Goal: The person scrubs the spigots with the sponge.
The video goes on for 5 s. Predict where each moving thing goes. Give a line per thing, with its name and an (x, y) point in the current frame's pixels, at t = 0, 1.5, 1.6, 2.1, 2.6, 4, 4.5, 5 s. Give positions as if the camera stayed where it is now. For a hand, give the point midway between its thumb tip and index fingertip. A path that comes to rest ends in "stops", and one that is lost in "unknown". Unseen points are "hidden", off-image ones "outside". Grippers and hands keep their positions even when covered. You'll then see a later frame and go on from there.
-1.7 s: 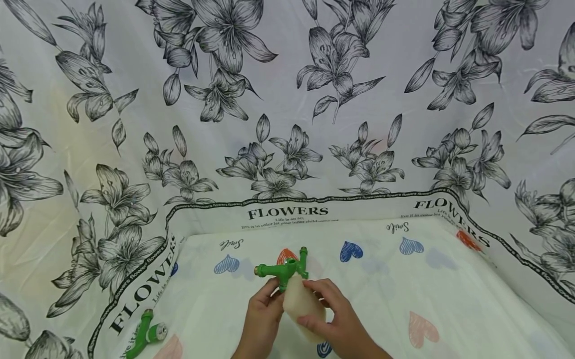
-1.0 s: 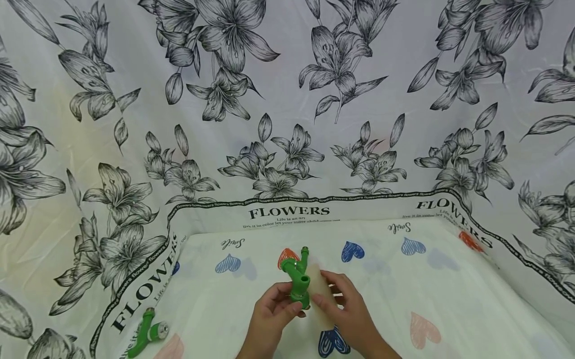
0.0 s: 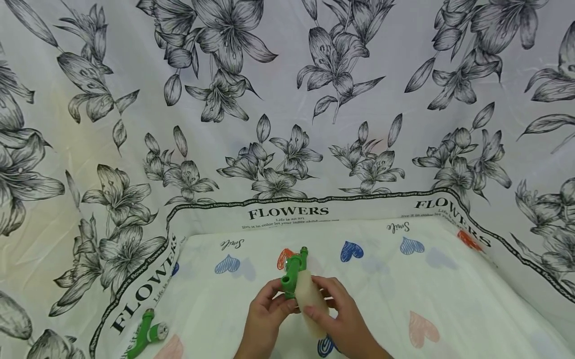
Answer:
beige sponge: (310, 301) (314, 303) (317, 301) (319, 300) (303, 308) (299, 316) (323, 303) (341, 290)
green spigot: (291, 277) (292, 283) (294, 284) (293, 278) (292, 275) (249, 277) (196, 296) (193, 302)
left hand: (290, 293) (291, 293) (292, 295) (291, 291) (285, 286) (234, 284) (179, 295) (178, 299)
right hand: (301, 292) (303, 290) (306, 287) (308, 287) (295, 303) (293, 316) (313, 297) (333, 284)

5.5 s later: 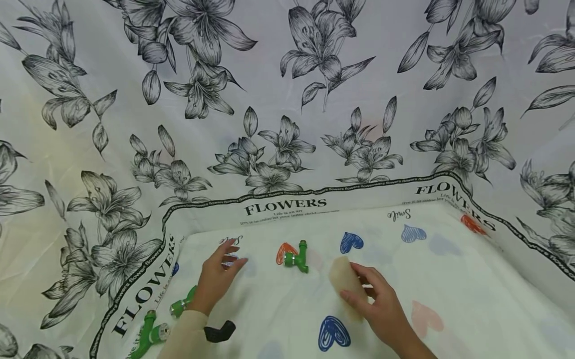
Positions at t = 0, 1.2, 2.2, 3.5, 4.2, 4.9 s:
beige sponge: (346, 282) (334, 290) (322, 284) (304, 301) (319, 293) (298, 311)
green spigot: (297, 258) (291, 265) (295, 294) (287, 292) (291, 297) (282, 288)
left hand: (235, 251) (280, 258) (284, 281) (280, 275) (280, 278) (271, 277)
right hand: (339, 277) (325, 285) (313, 278) (296, 298) (308, 286) (289, 309)

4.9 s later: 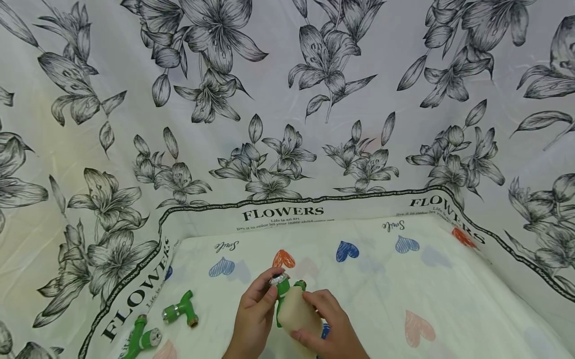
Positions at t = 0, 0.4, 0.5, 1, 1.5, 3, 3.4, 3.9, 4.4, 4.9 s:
beige sponge: (298, 315) (307, 307) (309, 304) (304, 308) (304, 312) (313, 299) (308, 308) (323, 286) (315, 298) (307, 305)
green spigot: (284, 291) (283, 298) (283, 298) (286, 295) (283, 288) (289, 297) (286, 293) (295, 298) (291, 296) (289, 292)
left hand: (273, 280) (273, 282) (274, 282) (276, 281) (273, 284) (274, 294) (272, 291) (277, 295) stops
right hand: (290, 312) (295, 302) (297, 299) (295, 301) (296, 309) (304, 295) (298, 302) (315, 285) (306, 291) (299, 296)

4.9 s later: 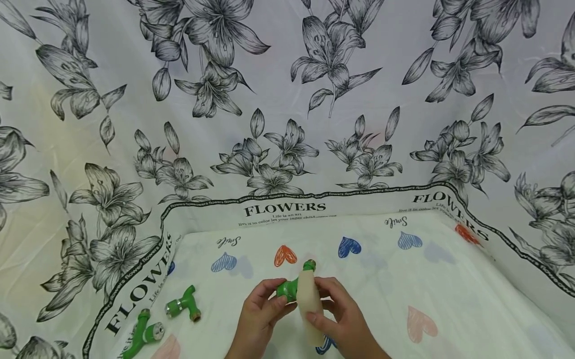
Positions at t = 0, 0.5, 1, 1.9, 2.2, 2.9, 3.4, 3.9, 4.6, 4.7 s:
beige sponge: (309, 302) (309, 296) (320, 283) (305, 303) (302, 303) (326, 279) (319, 286) (302, 303) (323, 282) (322, 283)
green spigot: (291, 288) (293, 297) (300, 300) (299, 271) (297, 272) (301, 298) (298, 297) (296, 276) (294, 292) (294, 293)
left hand: (282, 291) (296, 307) (298, 311) (292, 302) (288, 301) (298, 310) (297, 307) (290, 299) (295, 304) (295, 305)
right hand: (301, 293) (300, 292) (312, 280) (295, 299) (291, 300) (317, 274) (308, 283) (293, 301) (315, 281) (314, 282)

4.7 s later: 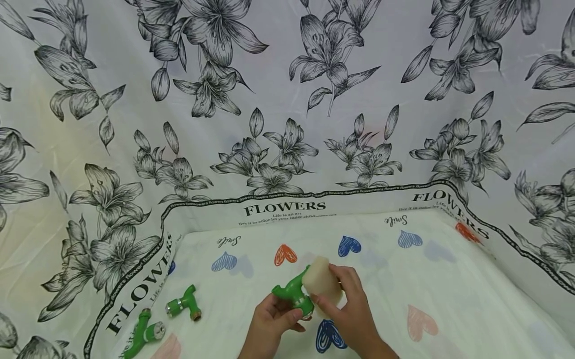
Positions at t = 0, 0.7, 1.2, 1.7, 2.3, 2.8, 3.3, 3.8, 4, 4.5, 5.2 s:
beige sponge: (322, 282) (314, 297) (311, 309) (316, 300) (320, 298) (306, 310) (309, 311) (313, 309) (307, 314) (311, 303) (306, 304)
green spigot: (294, 292) (290, 286) (293, 283) (294, 283) (291, 281) (288, 280) (291, 284) (293, 285) (292, 282) (289, 288) (283, 286)
left hand: (295, 304) (294, 297) (291, 297) (291, 297) (288, 293) (288, 294) (288, 296) (289, 295) (287, 292) (288, 293) (284, 299)
right hand: (314, 281) (307, 295) (302, 305) (306, 301) (312, 298) (299, 308) (299, 305) stops

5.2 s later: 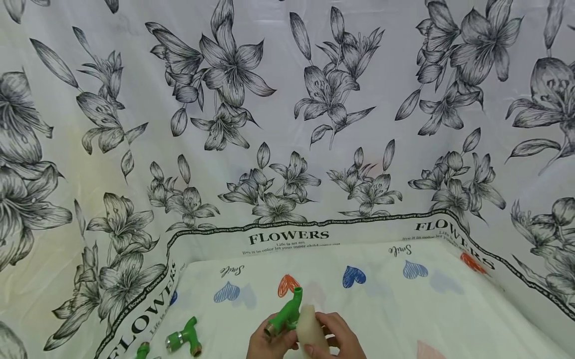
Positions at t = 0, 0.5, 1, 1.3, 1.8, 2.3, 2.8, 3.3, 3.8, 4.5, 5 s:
beige sponge: (311, 331) (302, 340) (312, 331) (305, 341) (303, 343) (314, 331) (308, 336) (309, 335) (309, 340) (319, 330) (324, 330)
green spigot: (287, 312) (280, 312) (292, 309) (288, 306) (289, 307) (292, 313) (291, 310) (292, 310) (292, 316) (289, 324) (292, 326)
right hand: (302, 329) (297, 339) (304, 327) (297, 338) (296, 340) (304, 326) (299, 334) (301, 334) (302, 338) (311, 323) (314, 320)

